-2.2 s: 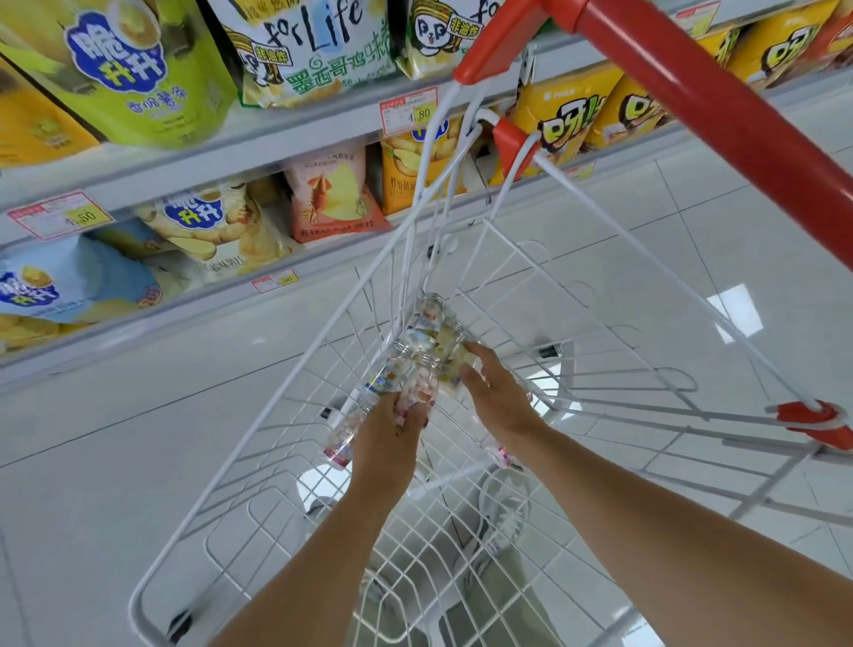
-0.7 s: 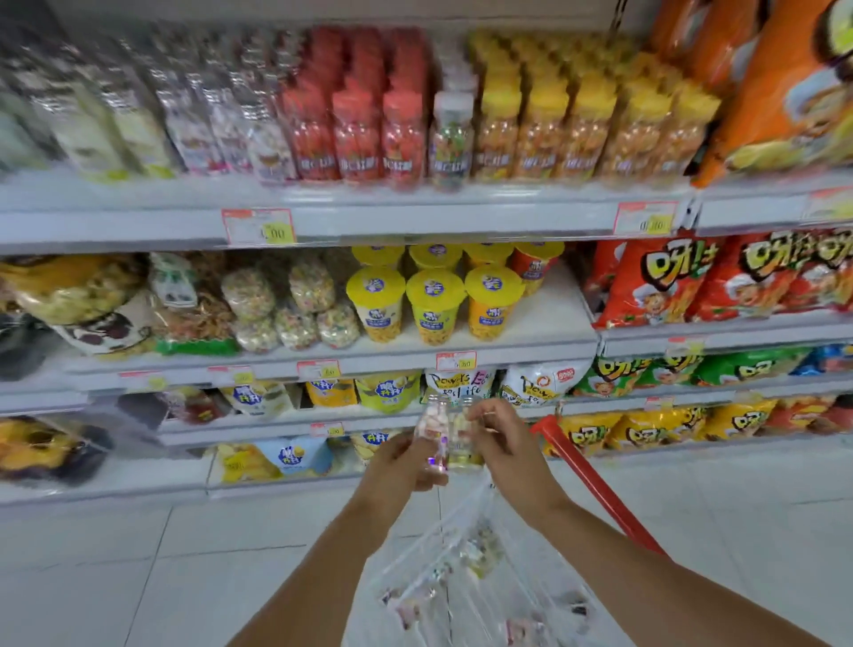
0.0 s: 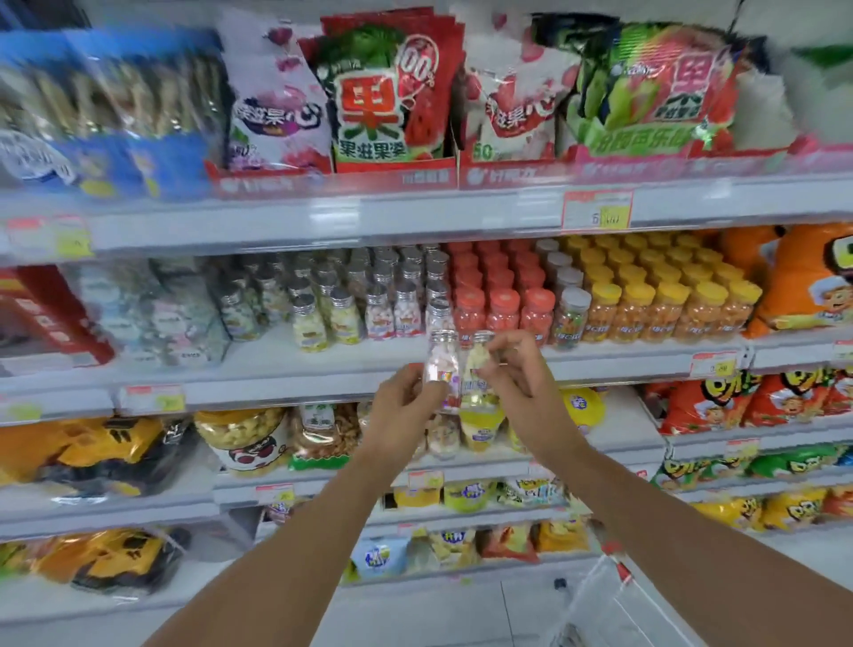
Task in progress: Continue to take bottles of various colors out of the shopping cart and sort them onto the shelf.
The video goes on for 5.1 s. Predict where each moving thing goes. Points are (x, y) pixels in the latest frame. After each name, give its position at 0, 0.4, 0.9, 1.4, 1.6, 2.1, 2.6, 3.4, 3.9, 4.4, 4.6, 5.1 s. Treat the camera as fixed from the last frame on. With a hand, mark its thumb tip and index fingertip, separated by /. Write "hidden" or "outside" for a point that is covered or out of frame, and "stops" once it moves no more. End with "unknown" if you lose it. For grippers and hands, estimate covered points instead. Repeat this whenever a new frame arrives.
silver-capped bottle of pink-white candy: (443, 367) (373, 323) (378, 318) (300, 336) (291, 338) (321, 343) (394, 314) (380, 326) (380, 325) hidden hidden hidden
silver-capped bottle of yellow candy: (480, 371) (420, 322) (403, 313) (353, 319) (338, 324) (335, 328) (335, 328) (335, 328) (335, 328) hidden hidden hidden
left hand: (451, 383)/(437, 404) (378, 336)/(366, 336) (378, 331)/(363, 313) (305, 347)/(295, 336) (297, 347)/(285, 337) (317, 356)/(309, 336) (346, 348)/(342, 323) (343, 366)/(346, 345) (438, 462)/(453, 459) (561, 628)/(557, 592) (559, 644)/(555, 592) outside
right hand: (484, 363)/(485, 354) (424, 324)/(431, 283) (405, 321)/(403, 285) (353, 325)/(356, 292) (340, 328)/(339, 298) (337, 315)/(341, 291) (392, 309)/(394, 293) (390, 324)/(390, 308) (496, 433)/(495, 433) (634, 601)/(628, 598) (628, 642)/(625, 632) outside

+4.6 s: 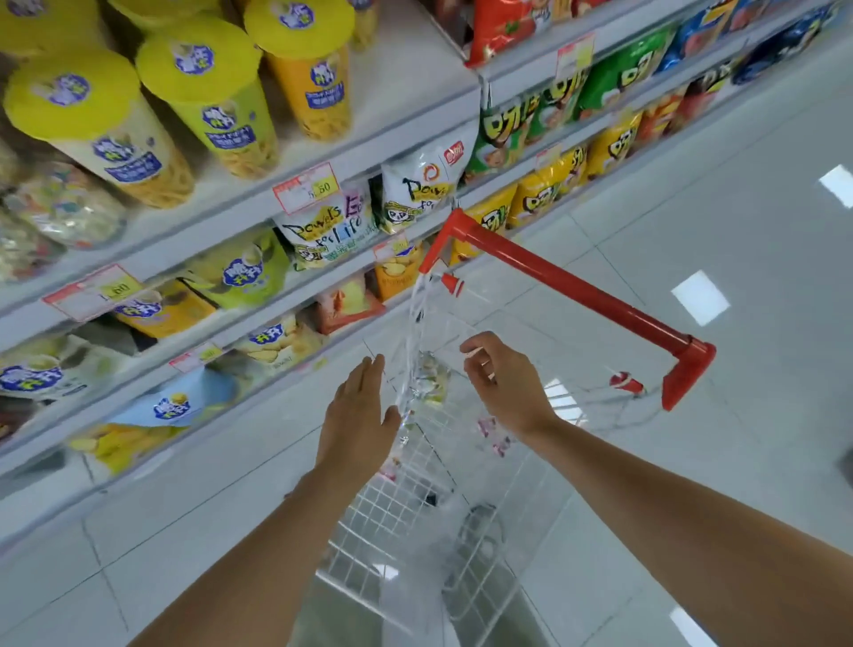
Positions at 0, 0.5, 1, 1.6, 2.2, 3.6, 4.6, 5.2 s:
silver-capped bottle of pastel mixed candy: hidden (427, 369) (427, 369) (427, 369) (427, 369) (427, 367) (358, 346) hidden
silver-capped bottle of yellow candy: hidden (441, 383) (441, 383) (441, 383) (441, 383) (473, 409) (416, 351) hidden
left hand: (392, 400)/(377, 348) (418, 451)/(432, 403) (440, 424)/(444, 384) (435, 419)/(437, 381) (432, 415)/(436, 381) (446, 377)/(444, 379) (357, 331)/(359, 338) unknown
right hand: (468, 358)/(464, 349) (458, 406)/(462, 390) (480, 421)/(498, 401) (465, 398)/(469, 388) (453, 372)/(443, 371) (468, 400)/(471, 392) (426, 317)/(401, 314) unknown

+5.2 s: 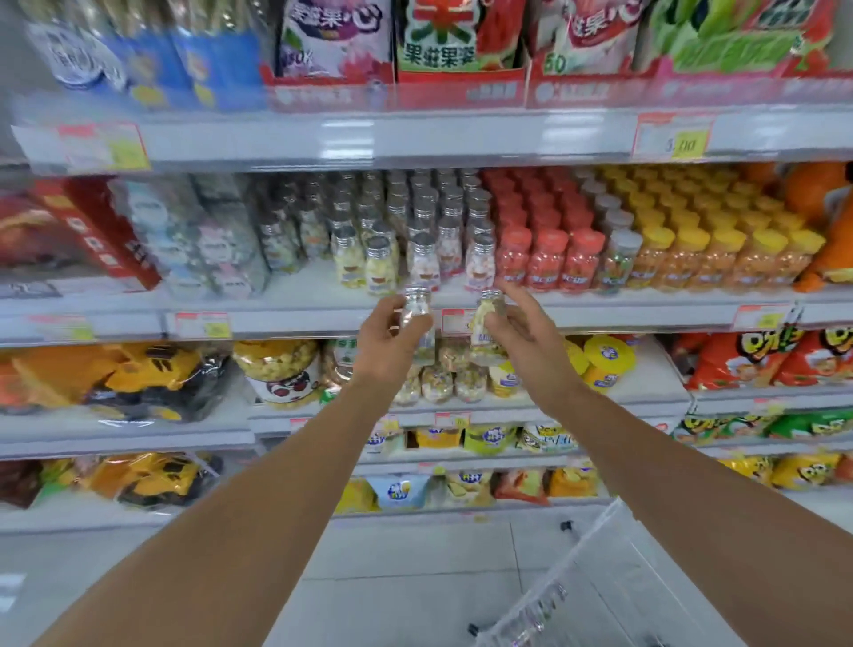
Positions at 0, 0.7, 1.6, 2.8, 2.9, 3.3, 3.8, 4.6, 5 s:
silver-capped bottle of pastel mixed candy: (417, 320) (343, 256) (348, 263) (284, 258) (280, 256) (281, 256) (283, 260) (277, 262) (296, 249)
silver-capped bottle of yellow candy: (488, 326) (418, 270) (417, 278) (332, 263) (334, 253) (333, 255) (336, 268) (342, 264) (342, 264)
left hand: (427, 312)/(411, 297) (346, 259)/(324, 231) (341, 281)/(320, 254) (280, 270)/(262, 243) (278, 269)/(259, 235) (285, 267)/(288, 249) (288, 274)/(290, 253) (247, 325)/(245, 299) (244, 322)/(244, 296)
right hand: (488, 313)/(494, 276) (418, 267)/(424, 237) (416, 272)/(418, 246) (329, 255)/(333, 231) (332, 245)/(337, 220) (320, 252)/(330, 233) (327, 262)/(334, 245) (280, 282)/(270, 273) (284, 284)/(286, 263)

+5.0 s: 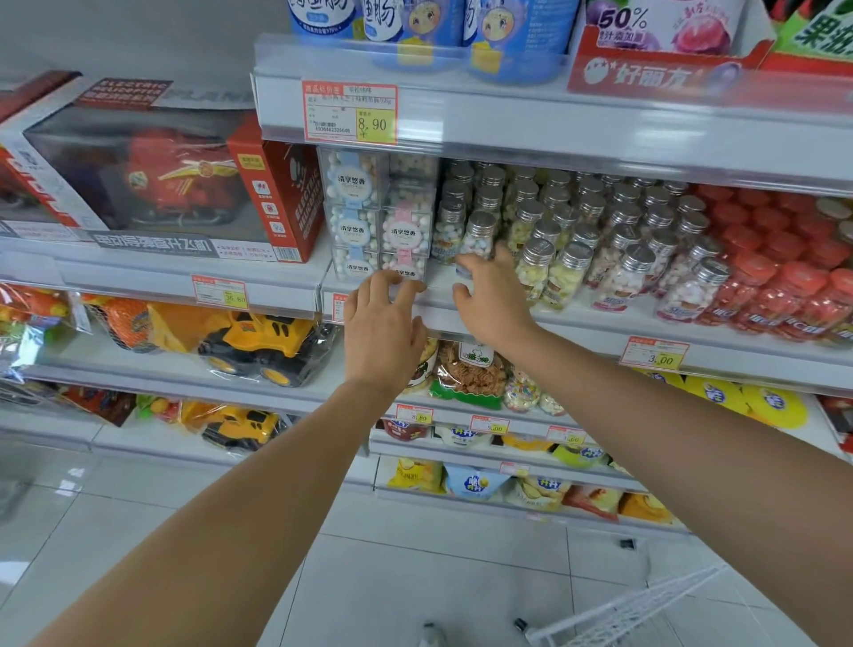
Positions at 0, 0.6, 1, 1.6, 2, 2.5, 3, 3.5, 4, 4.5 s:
silver-capped bottle of pink-white candy: hidden hidden hidden outside outside outside outside (585, 643) (585, 641) outside
silver-capped bottle of blue-white candy: hidden hidden hidden (612, 622) (612, 622) (612, 622) (612, 622) (625, 621) (626, 637) outside
left hand: (413, 318)/(414, 288) (412, 317)/(415, 287) (419, 319)/(420, 290) (584, 464)/(592, 456) (667, 641)/(662, 599) outside/(654, 631) outside outside/(604, 639) outside/(606, 645) outside
right hand: (458, 281)/(458, 256) (469, 283)/(475, 261) (472, 285)/(468, 258) (649, 451)/(630, 437) outside/(744, 640) outside outside (629, 630)/(631, 606) (625, 634)/(638, 617) (673, 644)/(684, 630)

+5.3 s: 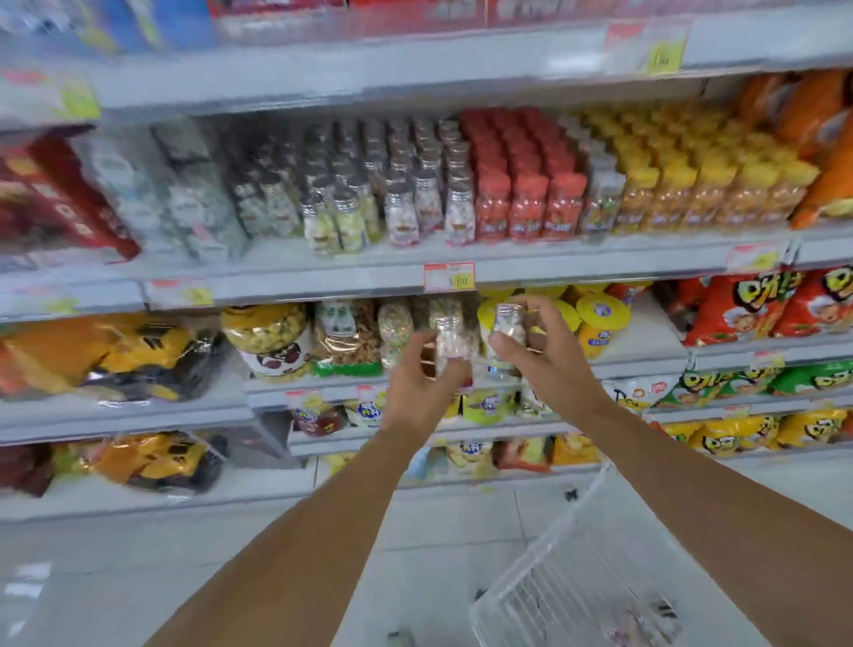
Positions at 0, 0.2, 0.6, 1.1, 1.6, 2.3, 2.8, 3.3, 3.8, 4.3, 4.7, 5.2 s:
silver-capped bottle of pink-white candy: (452, 345) (386, 290) (390, 254) (365, 242) (269, 217) (288, 215) (254, 210) (254, 210) (270, 214) (282, 217) (277, 221) (383, 212)
silver-capped bottle of blue-white candy: (507, 339) (463, 275) (446, 256) (440, 236) (369, 231) (369, 222) (320, 216) (235, 210) (243, 226) stops
left hand: (465, 358)/(447, 335) (399, 296)/(376, 276) (400, 271)/(383, 250) (375, 257)/(358, 234) (287, 234)/(262, 214) (302, 233)/(278, 210) (314, 240)/(308, 231) (239, 238)/(230, 223) (214, 267)/(216, 238) (233, 270)/(237, 231) (245, 271)/(248, 239) (315, 247)/(316, 220)
right hand: (491, 336)/(503, 305) (447, 274)/(458, 238) (427, 225)/(421, 221) (432, 214)/(430, 199) (353, 205)/(361, 188) (351, 203)/(364, 187) (296, 192)/(319, 179) (232, 207)/(232, 181) (233, 221)/(239, 208) (271, 210)/(267, 182) (273, 219)/(265, 192) (380, 199)/(373, 173)

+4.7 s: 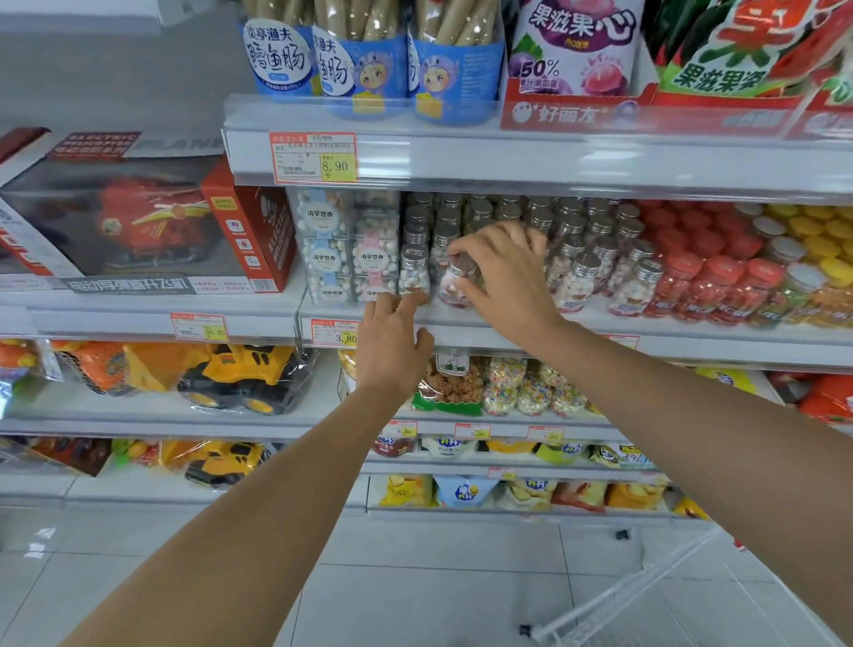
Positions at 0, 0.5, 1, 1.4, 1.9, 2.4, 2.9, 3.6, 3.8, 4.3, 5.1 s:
silver-capped bottle of pink-white candy: (457, 280) (578, 289) (611, 285) (604, 286) (594, 282) (604, 287) (600, 283) hidden hidden hidden hidden
left hand: (418, 327)/(419, 292) (499, 314)/(501, 285) (536, 313)/(544, 280) (530, 313)/(539, 279) (527, 308)/(537, 273) (542, 322)/(554, 295) (667, 500)/(674, 489) outside/(637, 594) outside/(685, 639) outside outside
right hand: (458, 279)/(454, 252) (591, 281)/(586, 254) (627, 278)/(618, 256) (607, 282)/(608, 254) (570, 276)/(586, 262) (591, 281)/(599, 268) (745, 459)/(735, 455) outside outside outside outside

